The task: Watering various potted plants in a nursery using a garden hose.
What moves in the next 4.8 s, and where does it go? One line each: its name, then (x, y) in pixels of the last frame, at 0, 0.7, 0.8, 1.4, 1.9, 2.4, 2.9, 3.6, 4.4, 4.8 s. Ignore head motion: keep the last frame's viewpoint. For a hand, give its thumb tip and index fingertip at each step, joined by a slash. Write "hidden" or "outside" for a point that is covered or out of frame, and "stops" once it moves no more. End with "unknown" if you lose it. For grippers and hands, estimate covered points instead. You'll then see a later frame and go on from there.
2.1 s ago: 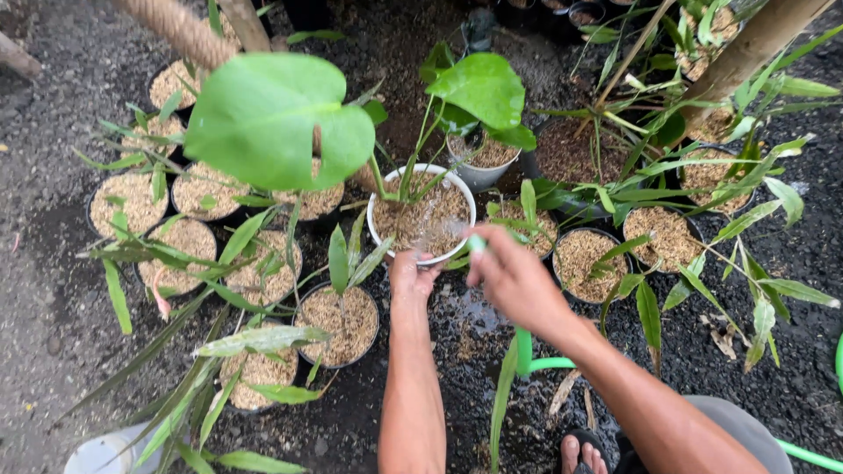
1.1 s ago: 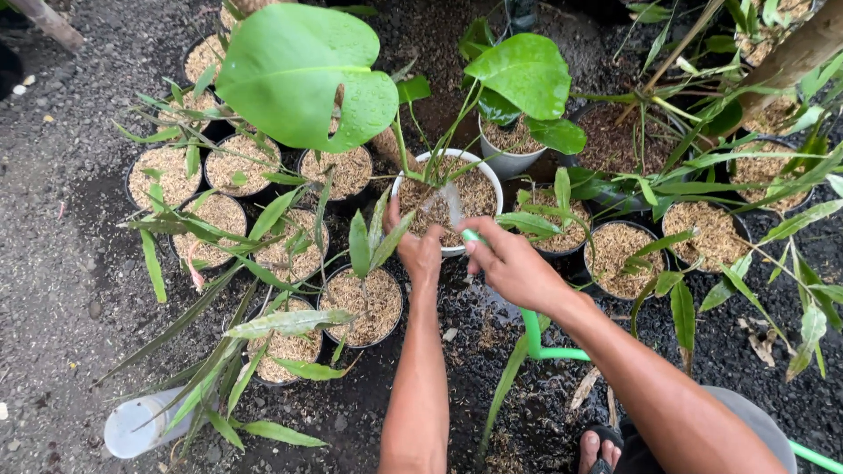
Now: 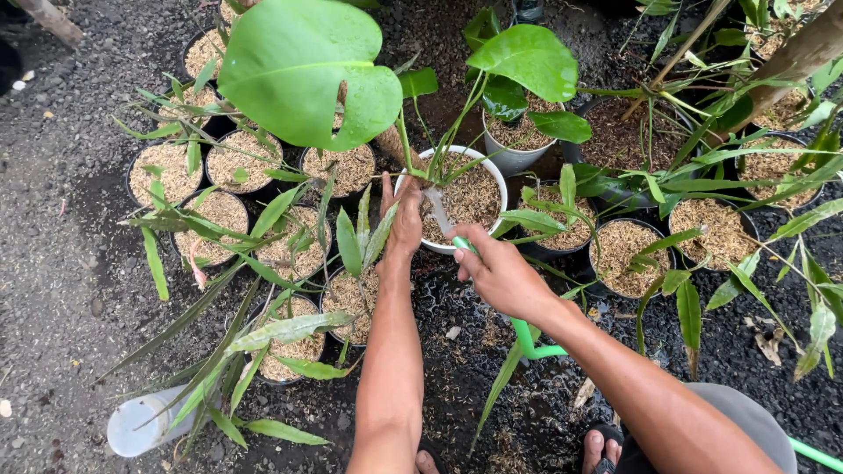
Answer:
green garden hose: (522, 332) (529, 341) (533, 342) (554, 352) (557, 360) (547, 363) (552, 260) (507, 246) (513, 252) (534, 262)
white pot with large-leaved monstera: (452, 198) (453, 194) (453, 194) (453, 194) (448, 198) (448, 199) (435, 118) (432, 92) (439, 98) (452, 105)
left hand: (418, 191)/(427, 180) (444, 193)/(410, 176) (453, 212)/(405, 184) (515, 238)/(487, 193) (440, 233)/(407, 245) (440, 245)/(431, 237) (427, 172)/(392, 160) (439, 147)/(403, 144) (434, 161)/(402, 151) (476, 157)/(471, 178)
right hand: (461, 254)/(448, 241) (469, 266)/(457, 251) (482, 261)/(469, 247) (500, 268)/(488, 255) (505, 282)/(492, 268) (481, 280)/(468, 262) (511, 178)/(492, 157) (474, 172)/(469, 151) (479, 179)/(471, 156) (509, 195)/(502, 178)

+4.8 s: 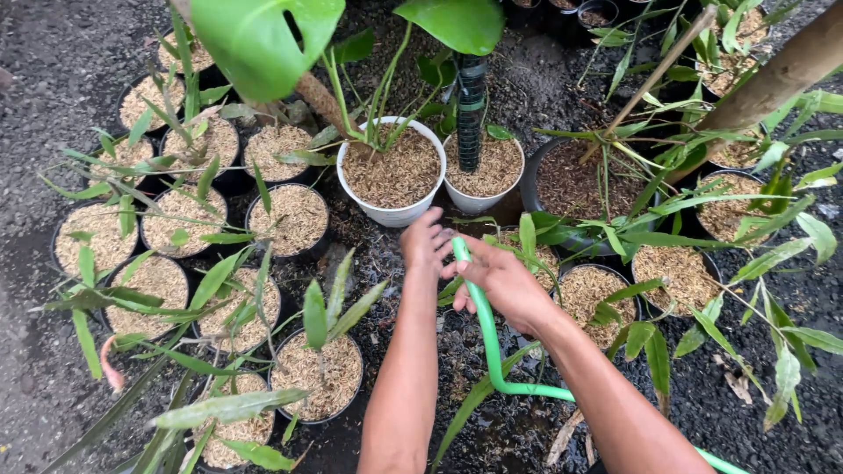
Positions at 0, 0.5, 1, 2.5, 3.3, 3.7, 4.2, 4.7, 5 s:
green garden hose: (490, 337) (520, 327) (535, 324) (552, 326) (595, 361) outside outside (554, 470) (552, 462)
white pot with moss pole and vine: (482, 165) (475, 171) (476, 171) (484, 145) (476, 151) (395, 282) (436, 352) (402, 295) (403, 281)
left hand: (435, 202)/(433, 220) (461, 202)/(445, 193) (465, 205)/(457, 195) (458, 160)/(442, 143) (448, 203)/(440, 182) (359, 344)/(336, 307) (396, 383)/(396, 348) (386, 347)/(376, 324) (376, 322)/(362, 305)
right hand: (459, 267)/(454, 242) (502, 253)/(500, 224) (518, 243)/(520, 216) (541, 234)/(538, 198) (569, 273)/(556, 223) (532, 413)/(488, 371) (536, 436)/(490, 404) (502, 393)/(476, 359) (499, 386)/(473, 355)

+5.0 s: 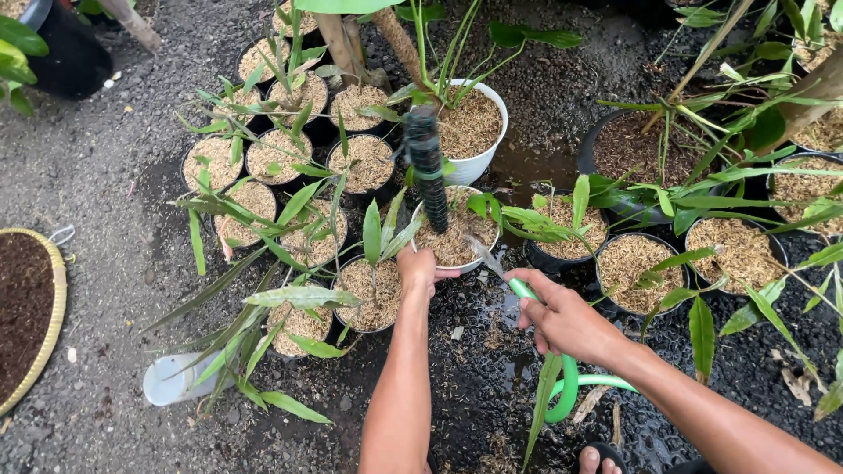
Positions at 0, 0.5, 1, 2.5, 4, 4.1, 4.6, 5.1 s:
green garden hose: (570, 377) (544, 364) (535, 356) (550, 352) (565, 353) (566, 349) (546, 356) (547, 344)
left hand: (427, 260)/(416, 247) (463, 254)/(443, 233) (450, 269)/(457, 237) (473, 287)/(495, 256) (479, 270)/(496, 244) (487, 276)/(495, 246) (456, 222)/(461, 217) (428, 196)/(452, 214)
right hand: (530, 303)/(510, 279) (504, 287)/(491, 262) (503, 284)/(493, 265) (507, 285)/(493, 267) (520, 286)/(509, 270) (531, 276)/(520, 257) (495, 286)/(479, 262) (495, 268)/(480, 243)

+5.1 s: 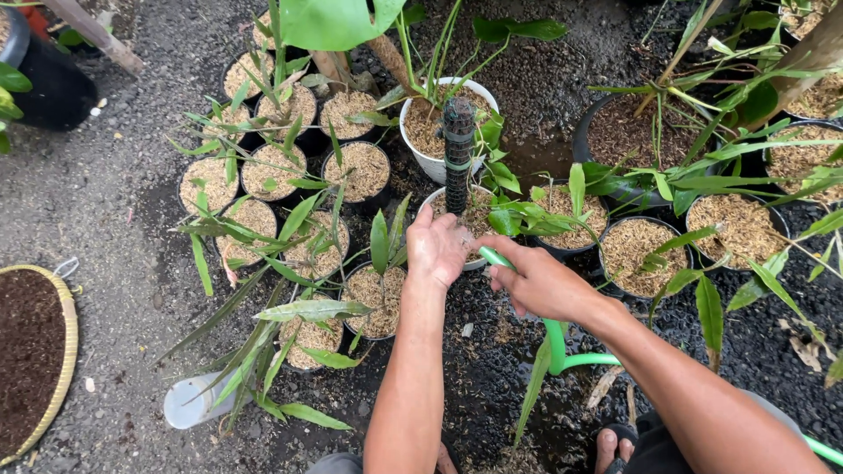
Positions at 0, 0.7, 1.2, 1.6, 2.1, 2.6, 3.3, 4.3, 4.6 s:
green garden hose: (556, 342) (562, 330) (583, 337) (581, 328) (569, 324) (571, 341) (583, 328) (572, 337) (577, 336)
left hand: (425, 203)/(451, 216) (445, 237)/(428, 240) (458, 275)/(444, 260) (431, 250)/(421, 236) (424, 252)/(427, 236) (411, 244)/(403, 224) (476, 248)/(465, 234) (455, 248)/(470, 228) (464, 250)/(468, 242)
right hand: (499, 272)/(481, 247) (515, 259)/(502, 233) (533, 266)/(523, 243) (535, 253)/(524, 225) (524, 257)/(508, 233) (526, 276)/(510, 250) (542, 254)/(527, 230) (525, 271)/(510, 247) (530, 266)/(518, 245)

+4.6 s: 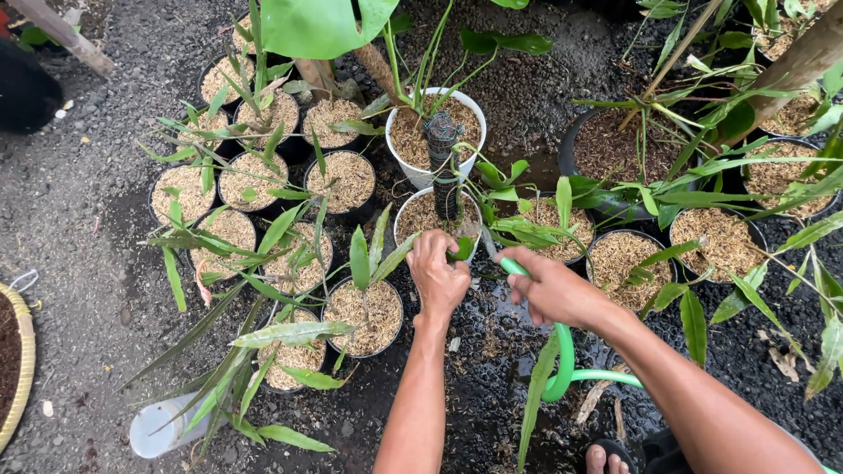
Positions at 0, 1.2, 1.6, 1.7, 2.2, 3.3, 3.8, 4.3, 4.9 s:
green garden hose: (566, 353) (557, 350) (561, 345) (572, 343) (568, 342) (572, 357) (547, 382) (538, 374) (524, 393)
left hand: (450, 263)/(454, 254) (451, 248)/(432, 229) (488, 277)/(501, 276) (513, 289)/(523, 289) (500, 232)/(485, 197) (518, 267)/(508, 242) (460, 281)/(435, 252) (463, 282)/(430, 227) (433, 249)/(430, 222)
right hand: (519, 282)/(506, 259) (501, 278)/(487, 264) (512, 266)/(501, 250) (518, 266)/(508, 251) (517, 266)/(505, 246) (516, 280)/(499, 258) (486, 314)/(470, 292) (489, 298)/(476, 275) (481, 305)/(465, 279)

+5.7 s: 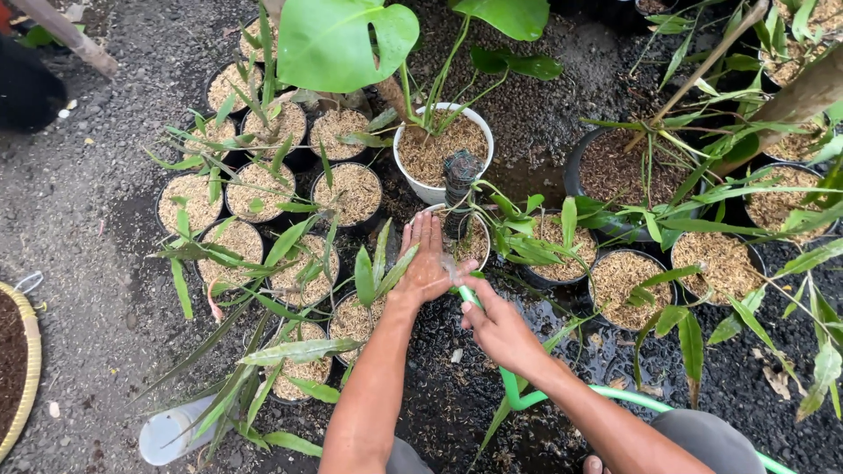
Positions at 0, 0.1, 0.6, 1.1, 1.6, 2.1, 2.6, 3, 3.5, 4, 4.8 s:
green garden hose: (510, 384) (510, 386) (521, 384) (568, 345) (574, 334) (596, 328) (607, 337) (627, 346) (633, 343) (598, 360) (556, 361)
left hand: (482, 265)/(438, 220) (483, 262)/(437, 221) (482, 263)/(433, 214) (482, 193)/(442, 170) (479, 196)/(444, 174) (483, 228)/(437, 172) (489, 242)/(479, 236) (503, 194)/(486, 195) (504, 199)/(503, 183) (500, 232)/(493, 227) (412, 255)/(409, 263)
right hand: (471, 307)/(457, 286) (474, 304)/(462, 280) (471, 310)/(452, 287) (512, 254)/(489, 227) (523, 239)/(501, 210) (550, 242)/(523, 219) (553, 253)/(527, 234) (565, 254)/(539, 237) (584, 250)/(565, 234) (538, 279)/(520, 261) (509, 281)/(495, 265)

